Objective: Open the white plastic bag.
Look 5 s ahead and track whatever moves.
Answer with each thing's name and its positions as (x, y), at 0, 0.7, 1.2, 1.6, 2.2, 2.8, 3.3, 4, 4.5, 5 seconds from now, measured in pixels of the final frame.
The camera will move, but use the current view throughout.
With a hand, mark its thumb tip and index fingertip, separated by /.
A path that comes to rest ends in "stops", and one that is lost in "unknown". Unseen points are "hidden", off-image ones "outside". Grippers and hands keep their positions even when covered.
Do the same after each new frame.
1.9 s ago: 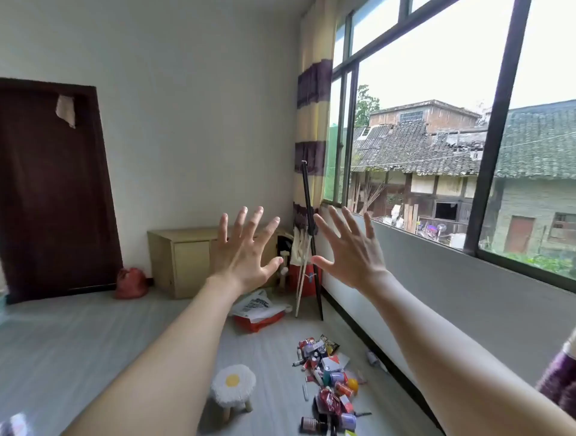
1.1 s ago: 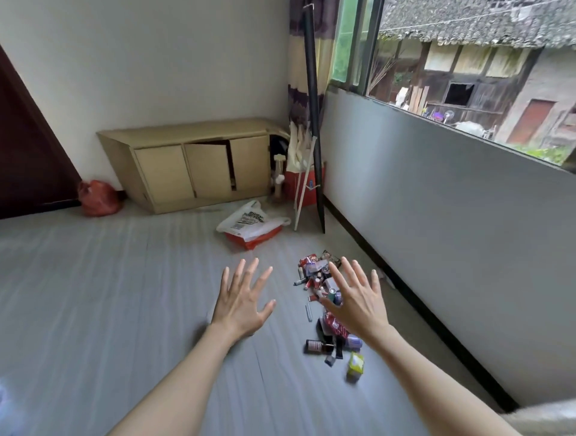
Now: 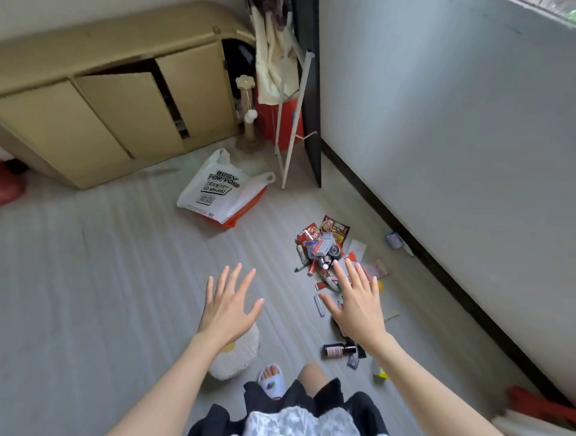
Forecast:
white printed plastic bag: (219, 189) (219, 189) (219, 189) (219, 189) (219, 189) (217, 192) (222, 192) (278, 216) (291, 227) (287, 224)
left hand: (259, 298)/(251, 264) (302, 199)/(298, 184) (281, 192)/(283, 185) (258, 212)/(259, 205) (253, 224)/(255, 215) (246, 206)/(244, 194) (240, 186)/(241, 184) (268, 221)/(278, 210) (284, 209)/(292, 195) (276, 189)/(274, 190)
right hand: (323, 292)/(335, 261) (337, 198)/(348, 186) (310, 190)/(321, 191) (284, 217)/(294, 215) (278, 231)/(284, 222) (262, 209)/(264, 197) (259, 191)/(263, 186) (292, 197)/(287, 198) (299, 209)/(291, 213) (292, 200)/(296, 198)

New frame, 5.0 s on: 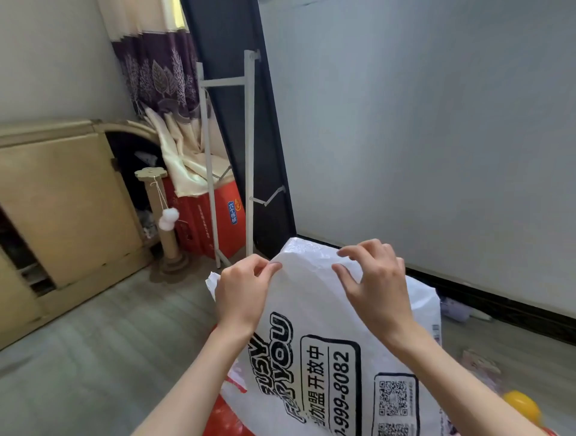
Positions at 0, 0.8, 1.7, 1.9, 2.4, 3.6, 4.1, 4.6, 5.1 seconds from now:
white printed plastic bag: (324, 351) (284, 356) (287, 372) (283, 366) (276, 374) (285, 363) (289, 375) (287, 364) (293, 353)
left hand: (280, 258)/(274, 265) (279, 271)/(275, 273) (257, 264)/(245, 295) (264, 272)/(260, 296) (269, 281)/(270, 288) (235, 306)/(269, 297) (270, 306)/(280, 310) (217, 279)/(230, 278) (255, 302)/(247, 277)
right hand: (335, 263)/(339, 255) (313, 272)/(309, 278) (262, 316)/(285, 289) (294, 299)/(292, 300) (296, 306)/(296, 314) (331, 294)/(331, 285) (339, 282)/(327, 284) (302, 298)/(309, 305) (330, 260)/(345, 294)

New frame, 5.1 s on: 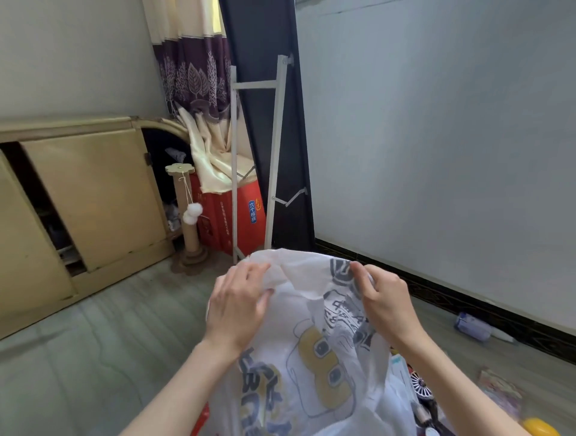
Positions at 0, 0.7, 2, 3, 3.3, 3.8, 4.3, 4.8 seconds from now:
white printed plastic bag: (306, 351) (302, 374) (307, 386) (313, 371) (302, 377) (321, 395) (320, 352) (345, 379)
left hand: (274, 295)/(268, 270) (290, 271)/(290, 267) (289, 291)/(286, 303) (290, 289)/(294, 289) (297, 279)/(300, 290) (317, 315)/(321, 309) (284, 310)/(272, 288) (288, 303)/(286, 307)
right hand: (351, 260)/(363, 294) (303, 297)/(308, 308) (366, 292)/(358, 270) (384, 283)/(378, 291) (309, 325)/(307, 288) (343, 302)/(347, 303) (393, 306)/(378, 300) (400, 300)/(376, 293)

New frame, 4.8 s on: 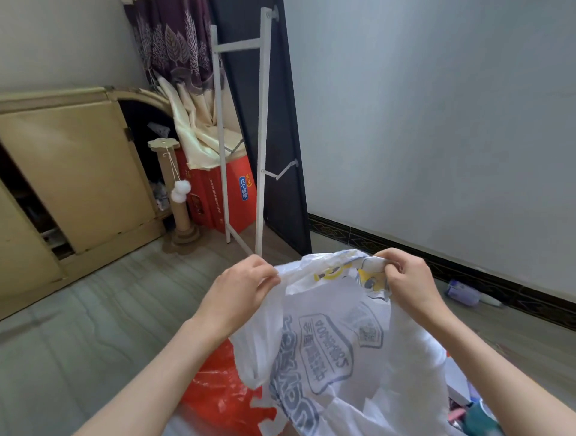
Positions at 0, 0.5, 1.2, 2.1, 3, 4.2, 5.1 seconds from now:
white printed plastic bag: (337, 346) (325, 348) (304, 345) (312, 343) (325, 341) (318, 336) (308, 331)
left hand: (278, 275)/(276, 279) (268, 266)/(278, 265) (294, 282)/(287, 270) (253, 275)/(258, 272) (274, 265)/(285, 274) (321, 283)/(311, 252) (284, 251)/(285, 257)
right hand: (393, 268)/(369, 262) (338, 277)/(336, 258) (326, 275)/(328, 286) (313, 295)/(311, 289) (325, 255)/(332, 266) (340, 246)/(329, 261) (307, 267)/(308, 260)

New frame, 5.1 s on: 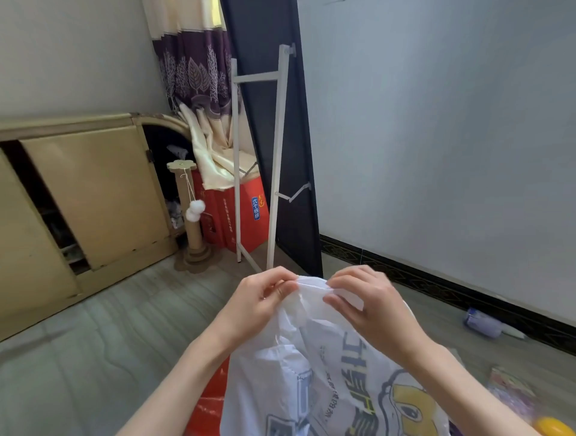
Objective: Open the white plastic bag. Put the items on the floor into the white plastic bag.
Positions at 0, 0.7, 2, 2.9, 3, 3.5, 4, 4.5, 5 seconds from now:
white printed plastic bag: (324, 364) (312, 374) (292, 376) (263, 382) (260, 381) (260, 384) (255, 408) (253, 420) (251, 405)
left hand: (300, 280)/(301, 285) (280, 288)/(284, 295) (257, 285)/(266, 281) (273, 372)/(275, 366) (265, 378)/(262, 367) (249, 379)/(243, 372) (244, 421)/(253, 376) outside/(265, 388) (272, 404)/(271, 378)
right hand: (323, 296)/(324, 288) (364, 281)/(364, 301) (348, 289)/(343, 294) (295, 356)/(294, 349) (289, 380)/(285, 367) (299, 378)/(301, 372) (285, 419)/(281, 386) outside/(277, 389) (295, 408)/(287, 382)

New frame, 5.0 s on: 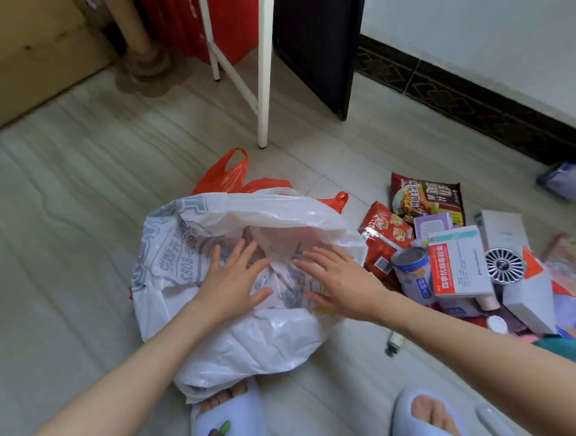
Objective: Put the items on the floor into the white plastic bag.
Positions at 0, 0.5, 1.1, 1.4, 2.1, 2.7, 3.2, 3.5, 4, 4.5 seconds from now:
white printed plastic bag: (245, 286) (249, 272) stops
lavender can with metal lid: (414, 273) (414, 273) (419, 274) (438, 278) (249, 258) (243, 248) stops
white and red medicine box: (459, 262) (459, 262) (467, 264) (488, 266) (304, 266) (294, 256) stops
small black and silver handheld fan: (503, 266) (503, 266) (503, 266) (503, 266) (503, 266) (503, 266) (500, 266) (497, 266) (474, 229) (296, 235)
small white tube: hidden hidden hidden hidden (425, 267) (425, 267) (425, 267) (431, 269) (378, 237) (219, 263)
left hand: (273, 283)/(271, 250) (394, 287)/(406, 245) (419, 283)/(425, 241) (450, 290)/(442, 245) (258, 278)/(247, 236) (251, 280)/(251, 258) (386, 272)/(404, 249) (407, 259)/(419, 248) (372, 236)/(367, 226) (223, 259)/(221, 249)
right hand: (305, 291)/(294, 257) (492, 269)/(508, 254) (492, 271)/(496, 266) (529, 265)/(526, 263) (325, 247)/(333, 245) (345, 270)/(344, 248) (501, 272)/(508, 250) (493, 268)/(501, 235) (474, 229)/(488, 201) (287, 242)/(291, 213)

